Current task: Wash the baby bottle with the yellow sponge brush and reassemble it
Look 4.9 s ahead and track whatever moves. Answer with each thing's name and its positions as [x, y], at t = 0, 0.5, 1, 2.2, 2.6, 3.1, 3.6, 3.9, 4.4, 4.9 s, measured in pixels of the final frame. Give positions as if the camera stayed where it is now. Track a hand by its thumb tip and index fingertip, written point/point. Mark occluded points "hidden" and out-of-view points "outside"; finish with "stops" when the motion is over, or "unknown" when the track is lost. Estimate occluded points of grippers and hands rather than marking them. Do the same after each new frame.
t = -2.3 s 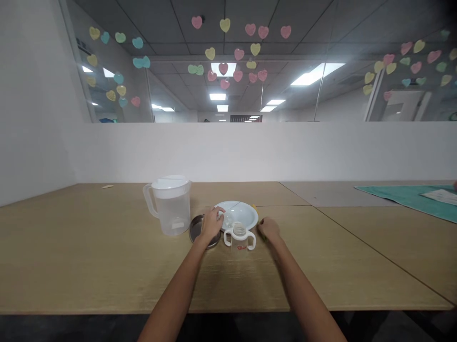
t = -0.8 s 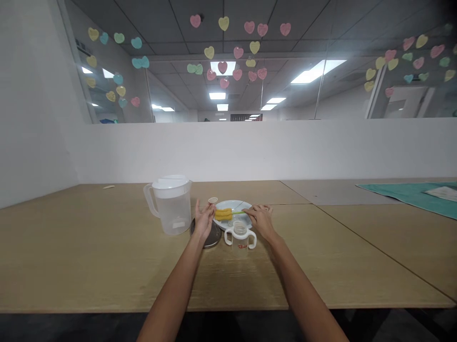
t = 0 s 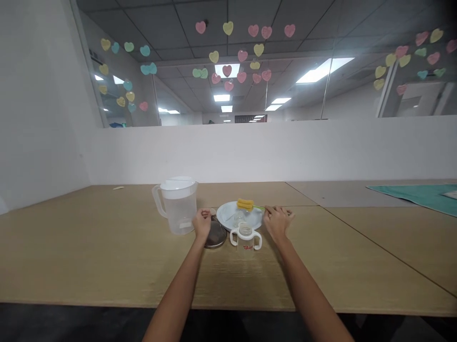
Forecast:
yellow sponge brush with green handle: [254, 207] [254, 217] [257, 213] [244, 209] [255, 202] [255, 203] [255, 204] [247, 210] [247, 212] [257, 215]
clear dome bottle cap: hidden hidden [232, 219] [232, 208] [211, 213] [210, 216] [208, 221] stops
left hand: [211, 214]/[210, 213] [216, 218]/[217, 217] [231, 221]/[235, 222] [229, 213]/[230, 202] [211, 216]/[210, 208] [217, 217]/[219, 208] [232, 220]/[234, 217] [226, 210]/[224, 206] [217, 208]/[219, 205] [215, 220]/[219, 222]
right hand: [269, 210]/[264, 209] [270, 212]/[266, 217] [271, 213]/[268, 215] [260, 210]/[255, 211] [271, 209]/[266, 208] [270, 210]/[266, 209] [270, 211]/[266, 210] [263, 211]/[258, 212] [264, 213]/[260, 214] [269, 216]/[265, 216]

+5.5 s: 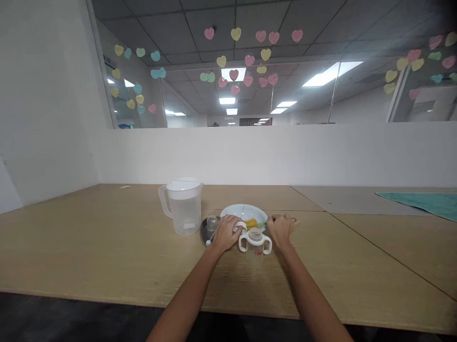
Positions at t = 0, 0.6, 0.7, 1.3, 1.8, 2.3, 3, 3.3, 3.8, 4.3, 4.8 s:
yellow sponge brush with green handle: [258, 224] [260, 217] stops
white screw collar ring: [240, 226] [223, 226] [222, 225] [217, 223] [221, 225] [222, 230] stops
left hand: [242, 227]/[244, 224] [223, 224]/[223, 222] [222, 225]/[223, 225] [217, 226]/[219, 219] [218, 229]/[221, 220] [220, 228]/[223, 225] [223, 227]/[224, 225] [223, 230]/[224, 226] [224, 230]/[224, 226] [225, 233]/[224, 228] [222, 230]/[222, 228]

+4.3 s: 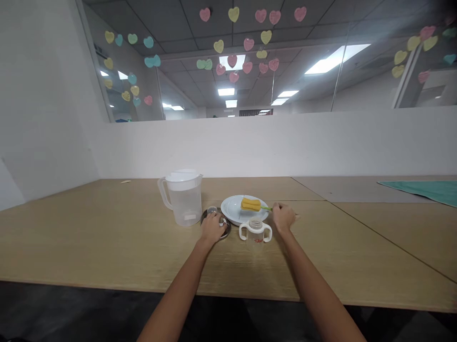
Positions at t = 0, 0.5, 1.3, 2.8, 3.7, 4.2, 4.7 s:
yellow sponge brush with green handle: [260, 206] [260, 207] [261, 206] [267, 203] [256, 208] [242, 212] [273, 197]
clear baby bottle with white handles: [255, 232] [255, 232] [255, 232] [256, 231] [223, 214] [228, 213] [217, 209]
left hand: [224, 224]/[224, 219] [222, 220]/[221, 218] [221, 214]/[220, 216] [258, 238]/[254, 218] [231, 219]/[231, 208] [232, 219]/[239, 215] [223, 212]/[220, 204]
right hand: [278, 206]/[275, 209] [278, 206]/[275, 209] [279, 205]/[274, 209] [283, 204]/[277, 206] [277, 199]/[282, 195] [253, 205]/[256, 203] [288, 201]/[285, 208]

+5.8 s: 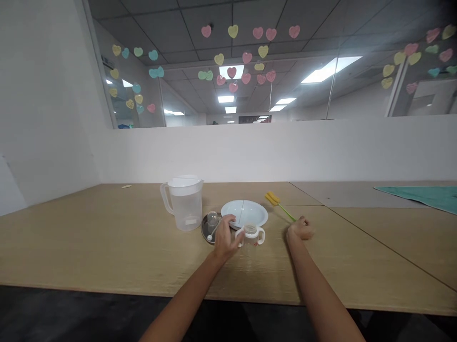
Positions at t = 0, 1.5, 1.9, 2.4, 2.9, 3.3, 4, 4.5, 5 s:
clear bottle nipple with straw: [218, 225] [234, 199] [236, 204] [245, 208] [244, 208] [243, 209] [247, 213] [246, 209] [243, 205]
thin wire straw brush: [242, 211] [243, 200] [249, 189] [255, 179] [253, 181] [250, 196] [244, 200] [242, 199] [251, 189]
left hand: [241, 232]/[234, 219] [233, 203]/[233, 202] [237, 205]/[241, 204] [243, 209]/[248, 208] [243, 209]/[245, 212] [241, 209]/[245, 210] [246, 212]/[250, 216] [247, 210]/[252, 212] [243, 205]/[247, 203]

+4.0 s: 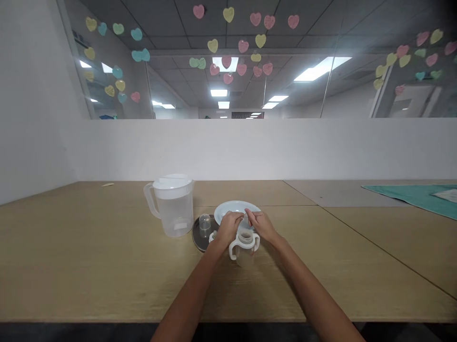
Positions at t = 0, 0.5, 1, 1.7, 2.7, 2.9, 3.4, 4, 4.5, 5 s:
clear bottle nipple with straw: [243, 218] [243, 215] [239, 210] [236, 210] [231, 190] [243, 203] [238, 199] [242, 216] [236, 218] [235, 216]
thin wire straw brush: [249, 217] [248, 215] [255, 209] [261, 207] [254, 218] [255, 217] [255, 218] [256, 214] [251, 216] [248, 219]
left hand: [242, 217]/[246, 221] [243, 215]/[248, 217] [239, 209]/[243, 207] [233, 210]/[237, 209] [230, 199]/[234, 206] [242, 208]/[246, 218] [237, 206]/[243, 215] [240, 219]/[246, 224] [234, 225]/[239, 217] [217, 230]/[216, 227]
right hand: [246, 210]/[252, 227] [246, 211]/[249, 224] [268, 203]/[263, 218] [284, 202]/[275, 214] [270, 209]/[263, 222] [270, 210]/[263, 222] [269, 209]/[264, 221] [268, 208]/[263, 221] [264, 212]/[261, 221] [268, 212]/[265, 215]

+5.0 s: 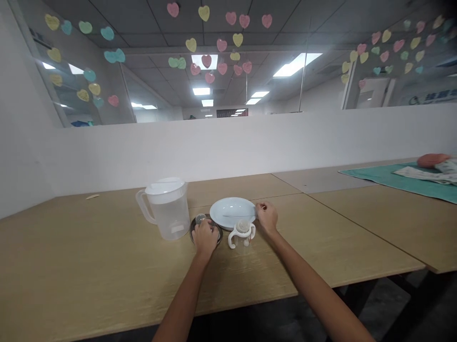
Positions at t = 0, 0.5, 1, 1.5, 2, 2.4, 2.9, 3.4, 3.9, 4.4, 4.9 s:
clear bottle nipple with straw: [230, 212] [229, 209] [229, 206] [257, 197] [241, 225] [243, 222] [244, 219] stops
white screw collar ring: [218, 229] [227, 221] [233, 214] [264, 206] [247, 225] [241, 224] stops
thin wire straw brush: [241, 214] hidden hidden hidden [226, 216] stops
left hand: [213, 228]/[212, 225] [227, 218]/[230, 215] [226, 202]/[224, 200] [234, 218]/[233, 205] [244, 232]/[243, 216] [244, 235]/[243, 217] [249, 240]/[242, 218] stops
right hand: [259, 204]/[257, 207] [233, 220]/[231, 207] [226, 212]/[234, 195] [251, 206]/[256, 199] [251, 219]/[246, 218] [241, 218]/[239, 218] [241, 218]/[238, 219] [243, 218]/[244, 208] [241, 224]/[239, 220] [250, 223]/[241, 213] [250, 216]/[242, 209]

